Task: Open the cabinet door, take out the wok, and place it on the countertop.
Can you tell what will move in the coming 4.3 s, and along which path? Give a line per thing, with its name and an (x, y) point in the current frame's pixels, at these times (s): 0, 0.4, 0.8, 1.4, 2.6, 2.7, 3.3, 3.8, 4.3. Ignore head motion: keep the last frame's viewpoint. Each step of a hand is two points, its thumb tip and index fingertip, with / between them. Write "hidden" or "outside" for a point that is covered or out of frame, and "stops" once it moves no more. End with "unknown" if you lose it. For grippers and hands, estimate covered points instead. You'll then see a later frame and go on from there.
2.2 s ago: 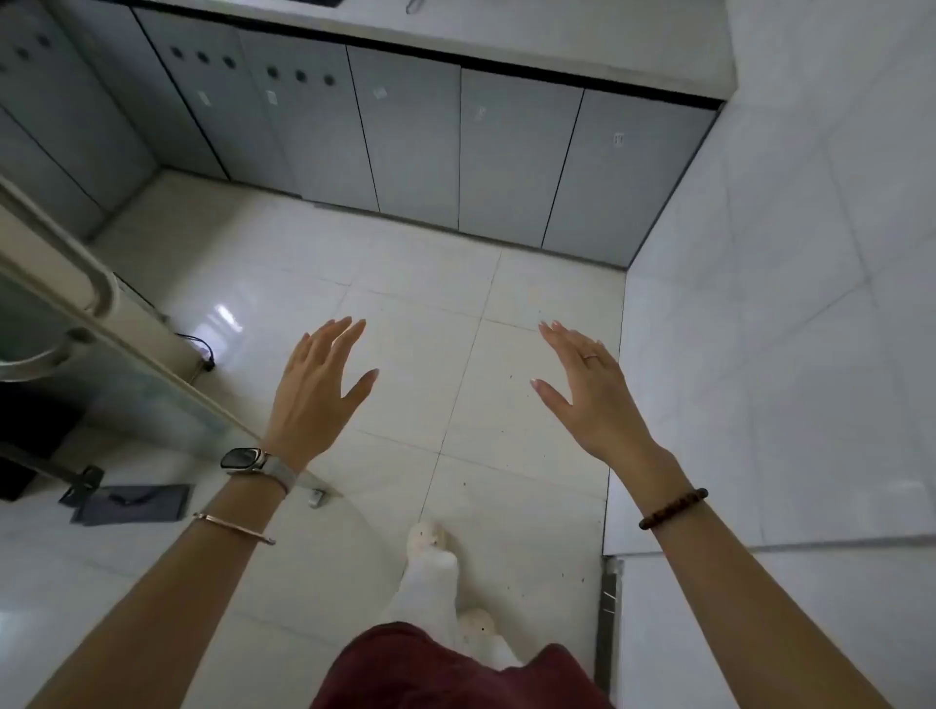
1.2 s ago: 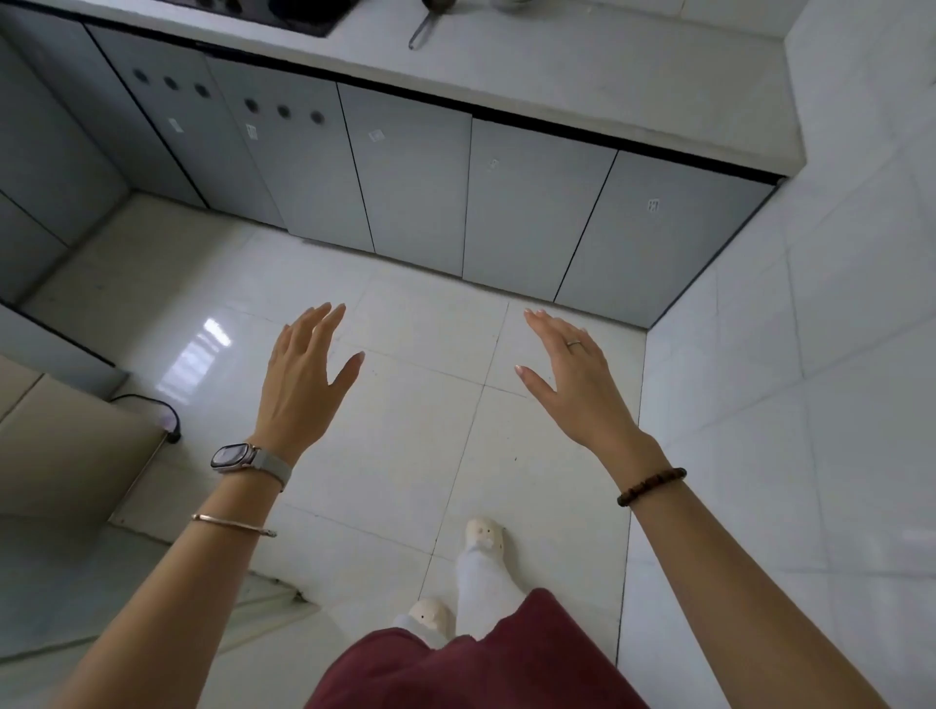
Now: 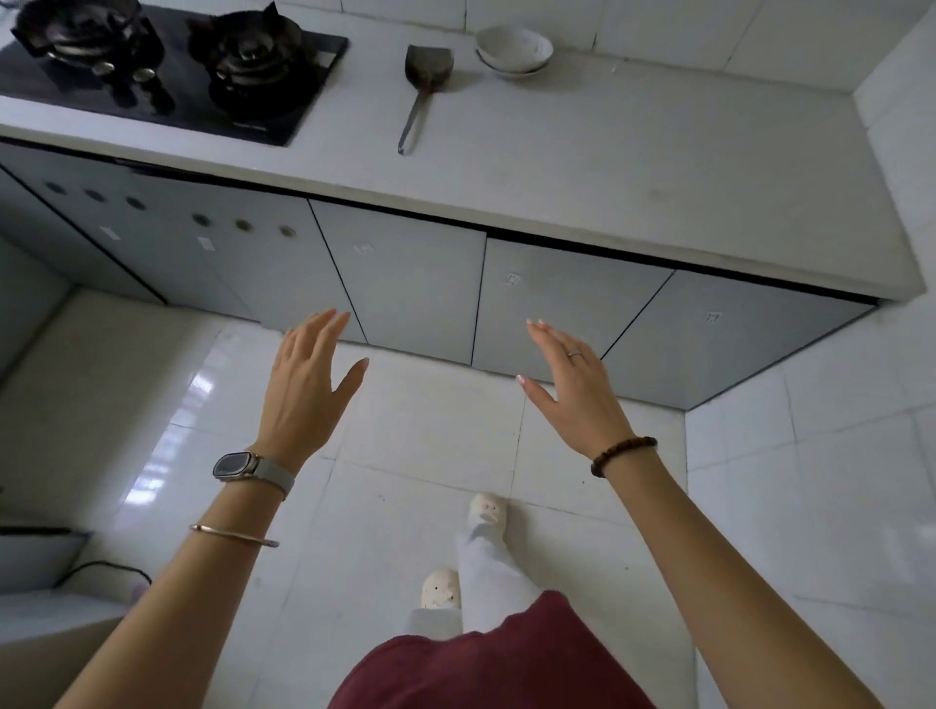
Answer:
grey cabinet door with black edge: (563, 307) (563, 307) (563, 307) (563, 307) (573, 337) (577, 346) (621, 383) (637, 391) (636, 391)
left hand: (361, 362)/(343, 316) (395, 266)/(380, 227) (420, 201)/(410, 167) (451, 177)/(451, 156) (483, 263)/(484, 237) (492, 286)/(493, 258) (574, 355)/(576, 326) (606, 355)/(605, 328) (543, 300)/(534, 284)
right hand: (523, 373)/(534, 322) (532, 288)/(543, 249) (530, 255)/(542, 230) (546, 241)/(524, 241) (561, 296)/(542, 300) (571, 312)/(551, 318) (695, 387)/(658, 400) (721, 385)/(687, 406) (624, 297)/(642, 264)

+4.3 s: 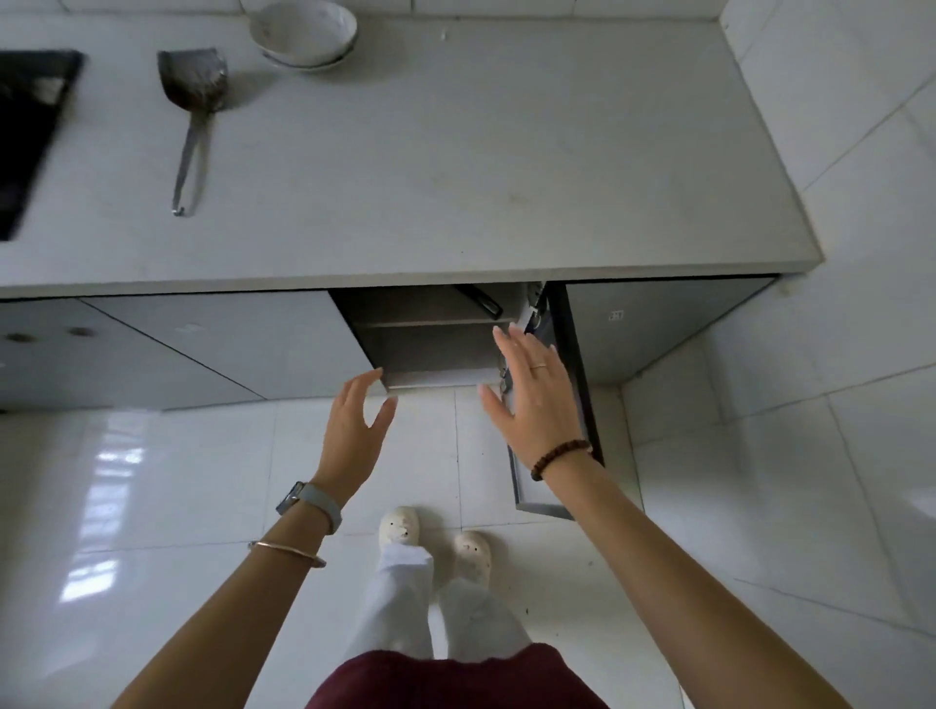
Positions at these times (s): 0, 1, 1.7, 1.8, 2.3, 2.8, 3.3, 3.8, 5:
grey cabinet door with black edge: (241, 344) (241, 344) (249, 349) (235, 355) (221, 389) (185, 410) (176, 413) (178, 422) (178, 422)
left hand: (391, 398)/(380, 372) (263, 300)/(287, 297) (248, 325)/(281, 321) (233, 346)/(271, 336) (164, 412)/(204, 411) (24, 479)/(72, 485) outside outside (341, 379)/(331, 357)
right hand: (484, 382)/(500, 330) (363, 283)/(372, 232) (385, 300)/(391, 252) (383, 311)/(385, 264) (289, 357)/(277, 309) (133, 403)/(117, 354) (19, 439)/outside (55, 424)/(42, 368) (402, 362)/(413, 327)

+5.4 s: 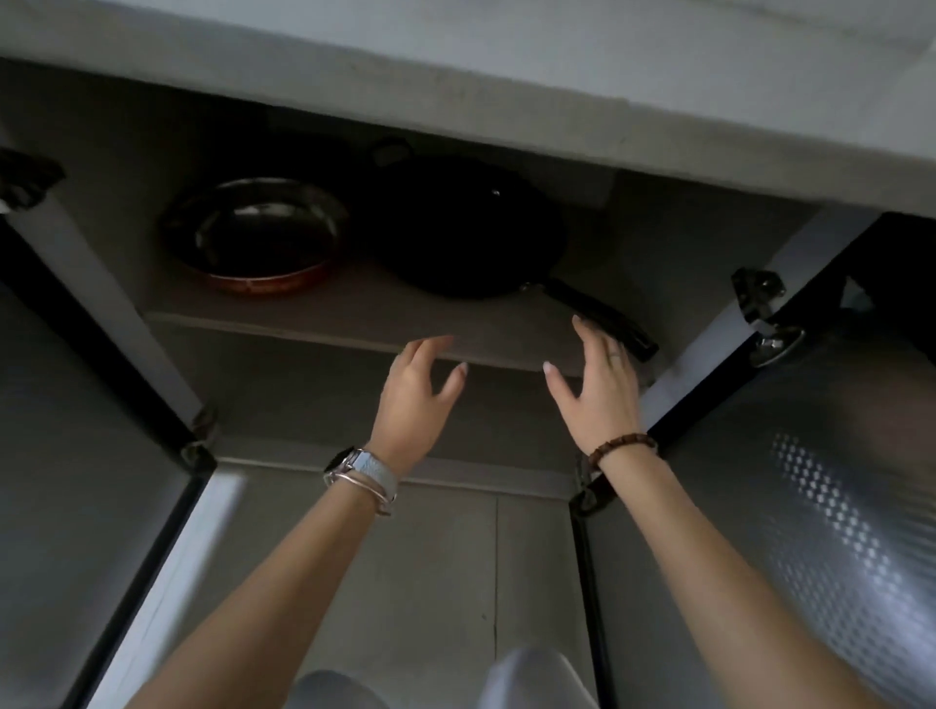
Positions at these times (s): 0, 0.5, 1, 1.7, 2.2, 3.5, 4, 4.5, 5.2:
black wok with long handle: (465, 227) (465, 227) (465, 227) (465, 227) (465, 227) hidden outside outside (739, 7)
left hand: (462, 365)/(454, 337) (495, 357)/(494, 339) (523, 316)/(530, 328) (525, 384)/(529, 398) (566, 482)/(576, 505) unknown
right hand: (551, 362)/(579, 317) (581, 332)/(604, 305) (506, 340)/(518, 347) (502, 438)/(512, 431) (556, 578)/(563, 560) unknown

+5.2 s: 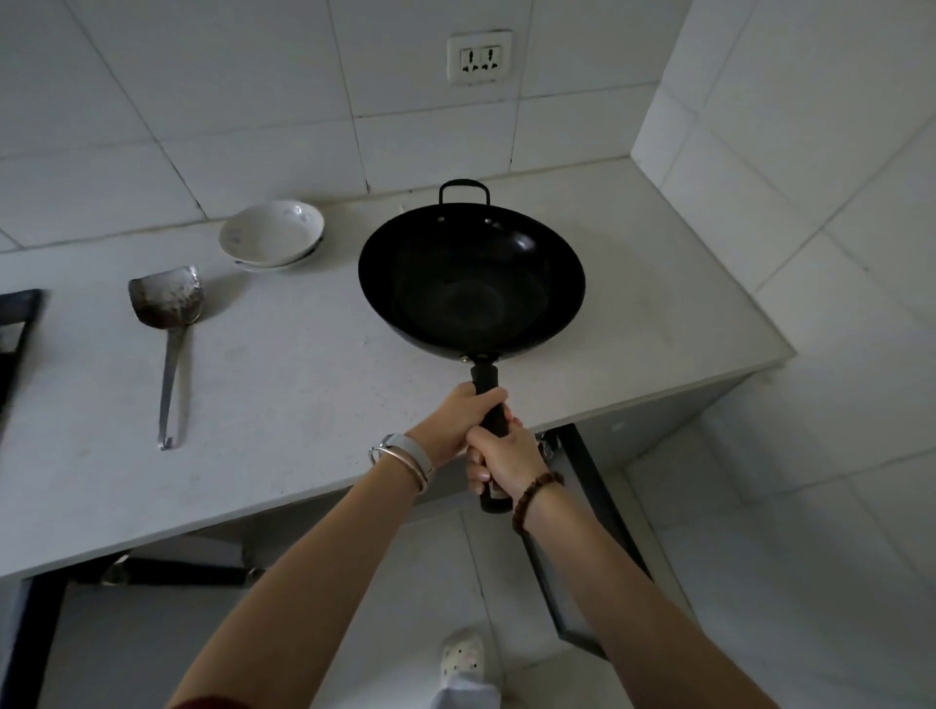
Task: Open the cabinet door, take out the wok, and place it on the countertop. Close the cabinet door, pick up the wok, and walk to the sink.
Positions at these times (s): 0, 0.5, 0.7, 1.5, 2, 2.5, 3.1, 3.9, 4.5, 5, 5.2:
grey cabinet door with black edge: (124, 643) (124, 643) (124, 643) (124, 643) (124, 643) (124, 643) (124, 643) (141, 678) (242, 574) (247, 545) (240, 546)
left hand: (508, 394)/(508, 406) (515, 387)/(514, 398) (508, 380)/(508, 390) (479, 396)/(485, 397) (391, 520)/(408, 509) outside outside outside (184, 648)/(221, 620) (202, 547)/(248, 523) (195, 536)/(246, 510)
right hand: (465, 442)/(471, 443) (474, 430)/(477, 427) (467, 419)/(469, 421) (448, 430)/(443, 429) (524, 506)/(478, 518) (335, 669)/(326, 651) outside/(109, 678) outside/(96, 654) (277, 644)/(283, 570) (322, 587)/(328, 519) (325, 587)/(331, 518)

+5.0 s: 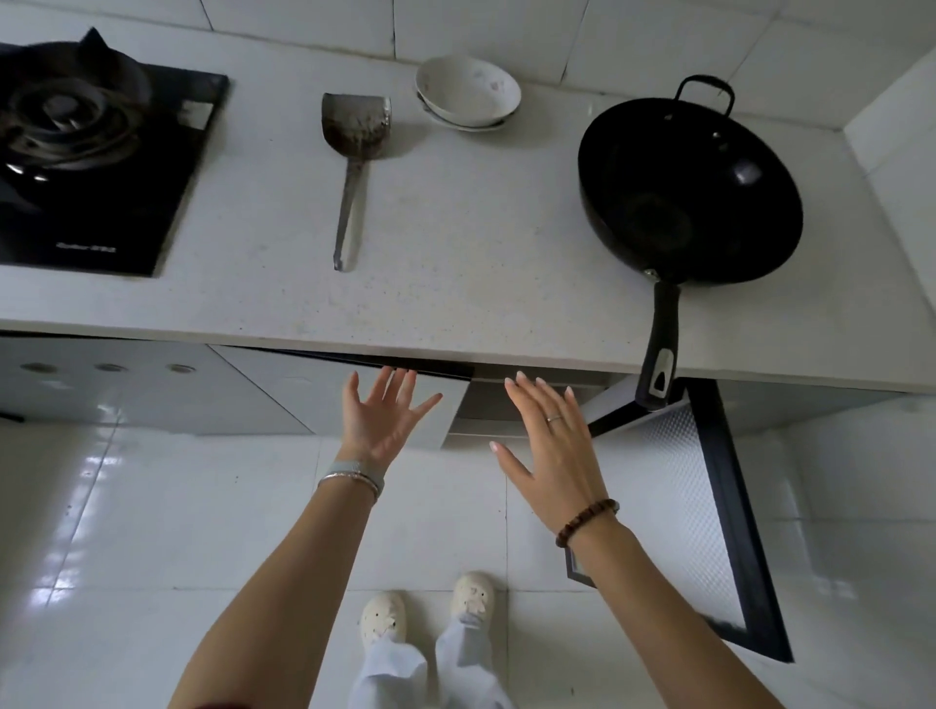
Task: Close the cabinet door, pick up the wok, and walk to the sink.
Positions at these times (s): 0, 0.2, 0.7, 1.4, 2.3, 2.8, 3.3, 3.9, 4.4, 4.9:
grey cabinet door with black edge: (673, 504) (673, 504) (673, 504) (674, 513) (588, 452) (553, 406) (551, 403) (572, 403) stops
left hand: (363, 371)/(399, 366) (365, 358)/(400, 355) (460, 443)/(459, 413) (639, 495)/(634, 452) (463, 435)/(457, 395) (391, 364)/(385, 329) (398, 343)/(397, 308) (509, 337)/(513, 325) (648, 311)/(651, 330) (707, 321)/(700, 333)
right hand: (497, 438)/(511, 381) (503, 439)/(517, 381) (614, 464)/(620, 424) (774, 580)/(764, 593) (592, 488)/(575, 490) (542, 402)/(532, 395) (535, 381)/(528, 364) (647, 376)/(606, 367) (678, 329)/(642, 341) (649, 340)/(659, 347)

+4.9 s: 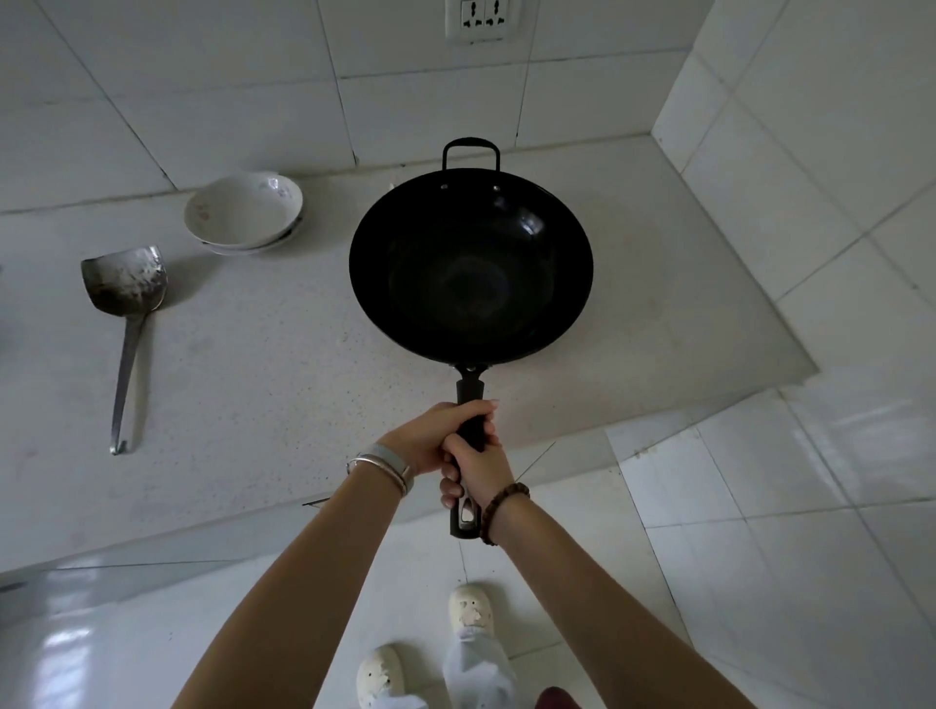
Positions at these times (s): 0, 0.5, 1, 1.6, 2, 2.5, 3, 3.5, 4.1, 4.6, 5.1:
black wok with long handle: (471, 268) (470, 268) (339, 216) outside outside hidden hidden hidden hidden hidden hidden
left hand: (500, 407)/(492, 425) (504, 406)/(493, 422) (433, 385)/(423, 407) (42, 560)/(26, 613) outside outside unknown
right hand: (444, 445)/(448, 456) (457, 457)/(461, 461) (395, 460)/(403, 470) (37, 686)/outside outside outside unknown

